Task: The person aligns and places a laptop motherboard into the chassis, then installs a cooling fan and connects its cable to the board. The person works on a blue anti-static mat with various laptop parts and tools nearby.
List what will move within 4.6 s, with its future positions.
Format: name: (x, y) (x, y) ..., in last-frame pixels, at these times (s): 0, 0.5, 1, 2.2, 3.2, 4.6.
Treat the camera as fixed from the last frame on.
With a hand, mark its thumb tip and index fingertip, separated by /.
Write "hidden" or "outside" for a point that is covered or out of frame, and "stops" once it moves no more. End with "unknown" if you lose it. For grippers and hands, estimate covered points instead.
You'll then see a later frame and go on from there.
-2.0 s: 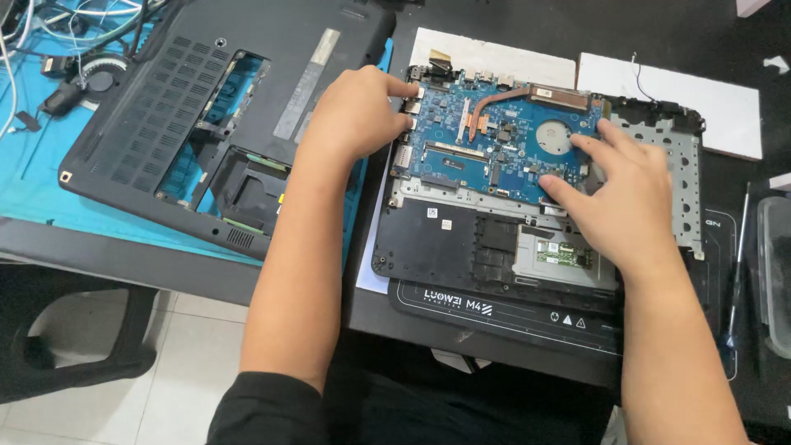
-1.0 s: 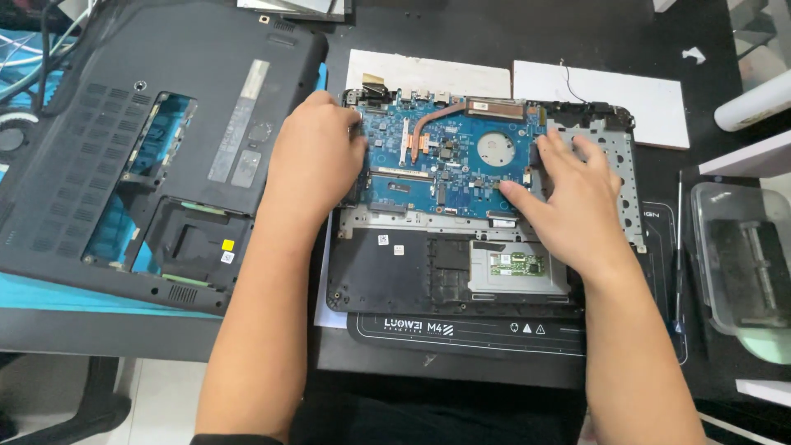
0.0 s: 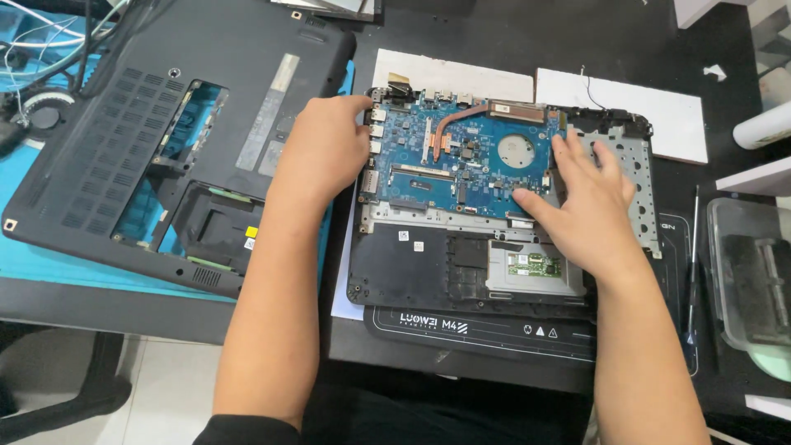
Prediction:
left hand: (361, 126)/(369, 104) (371, 129)/(369, 107) (375, 125)/(372, 106) (478, 240)/(506, 163) (483, 223)/(476, 168) (381, 131)/(385, 104)
right hand: (520, 201)/(560, 140) (548, 189)/(558, 165) (570, 175)/(587, 131) (594, 173)/(602, 142) (558, 233)/(553, 224) (545, 203)/(551, 206)

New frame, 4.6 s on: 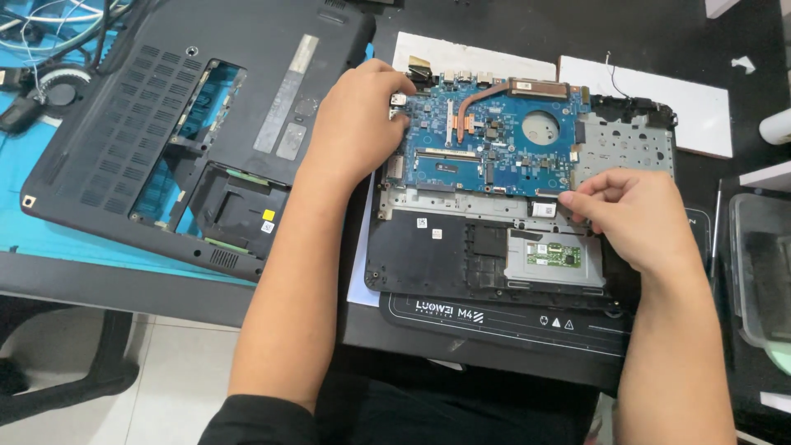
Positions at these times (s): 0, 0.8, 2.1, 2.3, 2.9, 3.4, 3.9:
left hand: (402, 121)/(408, 93) (373, 102)/(387, 92) (405, 126)/(383, 93) (403, 127)/(383, 93) (396, 120)/(382, 93) stops
right hand: (566, 199)/(572, 204) (557, 194)/(565, 159) (557, 193)/(579, 191) (565, 184)/(584, 168) (566, 182)/(572, 175) stops

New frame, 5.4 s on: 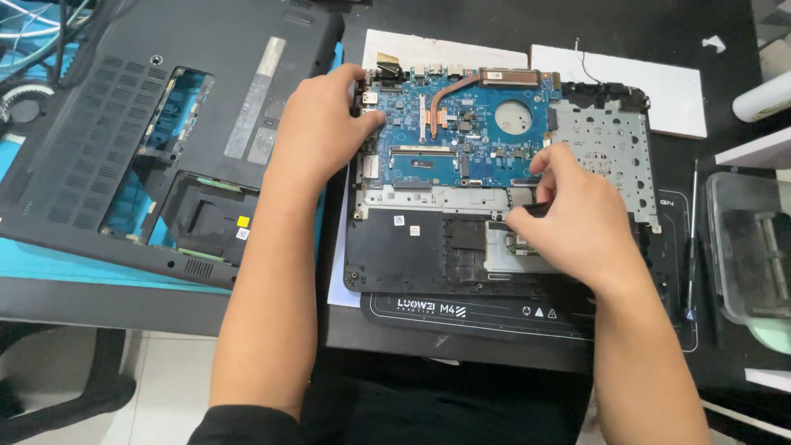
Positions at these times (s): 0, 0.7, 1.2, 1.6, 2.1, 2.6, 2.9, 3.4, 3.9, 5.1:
left hand: (383, 115)/(362, 73) (346, 97)/(355, 82) (353, 98)/(357, 88) (357, 96)/(354, 87) (369, 98)/(352, 85) (368, 98)/(352, 85) (362, 99)/(354, 83) (363, 99)/(360, 89) (363, 100)/(364, 80) (372, 102)/(364, 91)
right hand: (516, 214)/(536, 179) (566, 121)/(581, 81) (554, 136)/(572, 88) (551, 136)/(572, 86) (544, 137)/(557, 134) (543, 139)/(556, 140) (549, 139)/(570, 135) (541, 145)/(559, 143) (523, 142)/(548, 103) (553, 138)/(566, 101)

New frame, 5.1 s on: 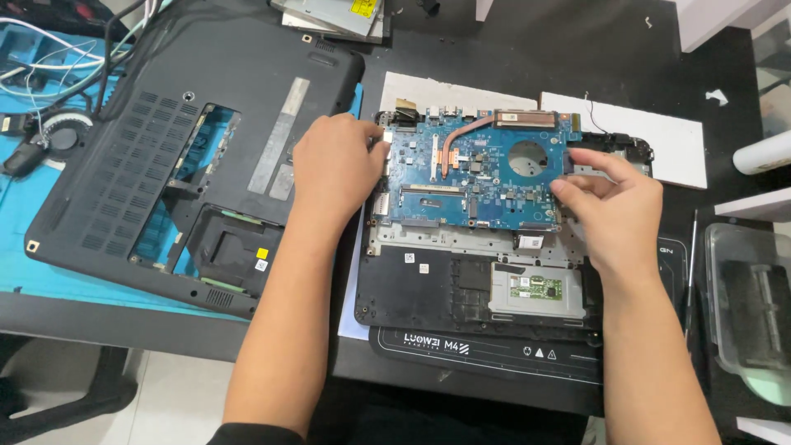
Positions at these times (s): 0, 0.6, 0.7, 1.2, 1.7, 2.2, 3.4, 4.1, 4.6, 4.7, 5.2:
left hand: (384, 147)/(376, 136) (367, 134)/(371, 127) (378, 143)/(376, 131) (376, 141)/(377, 133) (368, 139)/(371, 129) (372, 139)/(371, 137) (375, 156)/(371, 135) (380, 183)/(375, 134) stops
right hand: (555, 187)/(567, 153) (551, 188)/(558, 154) (548, 183)/(558, 149) (562, 139)/(562, 125) (566, 145)/(569, 123) (567, 148)/(569, 127) (534, 171)/(553, 175) (520, 172)/(557, 182) (418, 234)/(419, 216) (417, 233)/(419, 216) (420, 229)/(425, 212)

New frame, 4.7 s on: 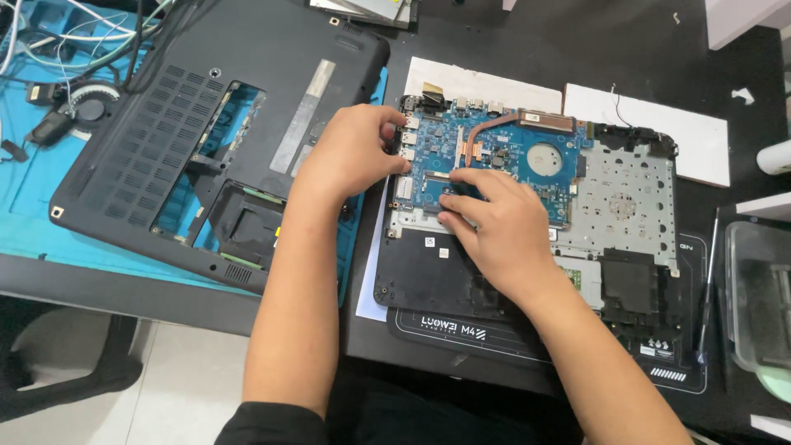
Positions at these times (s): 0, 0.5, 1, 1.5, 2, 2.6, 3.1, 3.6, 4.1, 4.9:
blue laptop motherboard with copper heat pipe: (491, 164) (494, 162) (496, 162) (496, 162) (497, 160) (497, 158) (504, 151) (505, 154) (508, 140) (500, 157)
left hand: (406, 170)/(401, 127) (408, 169)/(402, 124) (409, 170)/(403, 126) (407, 169)/(407, 120) (409, 167)/(398, 137) (407, 182)/(405, 134) (414, 177)/(416, 125) (416, 159)/(411, 124) (408, 118)/(414, 113) (408, 146)/(401, 130)
right hand: (442, 222)/(445, 205) (445, 217)/(451, 202) (448, 216)/(453, 203) (460, 221)/(468, 195) (543, 206)/(595, 162) (549, 204)/(591, 168) (568, 192)/(596, 140) (575, 186)/(594, 142) (575, 183)/(601, 138) (556, 203)/(580, 159)

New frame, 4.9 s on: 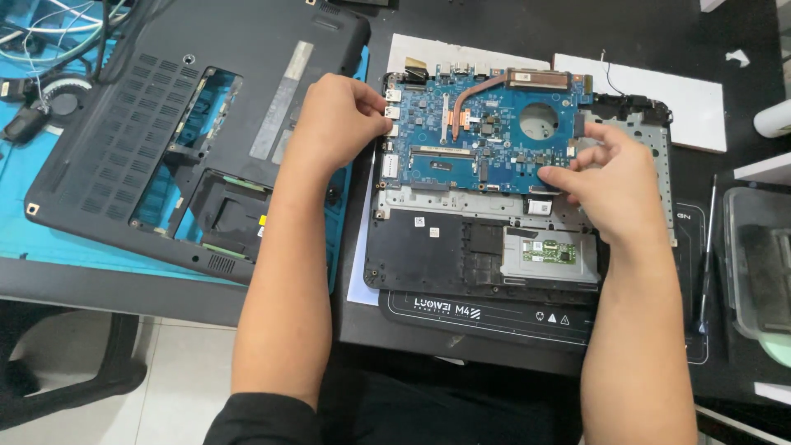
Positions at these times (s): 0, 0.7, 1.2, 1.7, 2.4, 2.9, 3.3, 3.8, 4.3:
left hand: (387, 126)/(379, 109) (389, 131)/(386, 95) (390, 119)/(385, 96) (388, 119)/(379, 97) (387, 111)/(385, 89) stops
right hand: (542, 177)/(566, 130) (539, 169)/(562, 144) (551, 158)/(578, 118) (566, 147)/(587, 101) (563, 143)/(585, 99) (562, 145)/(584, 102) (554, 152)/(578, 109) (548, 154)/(577, 116) (546, 159)/(572, 126)

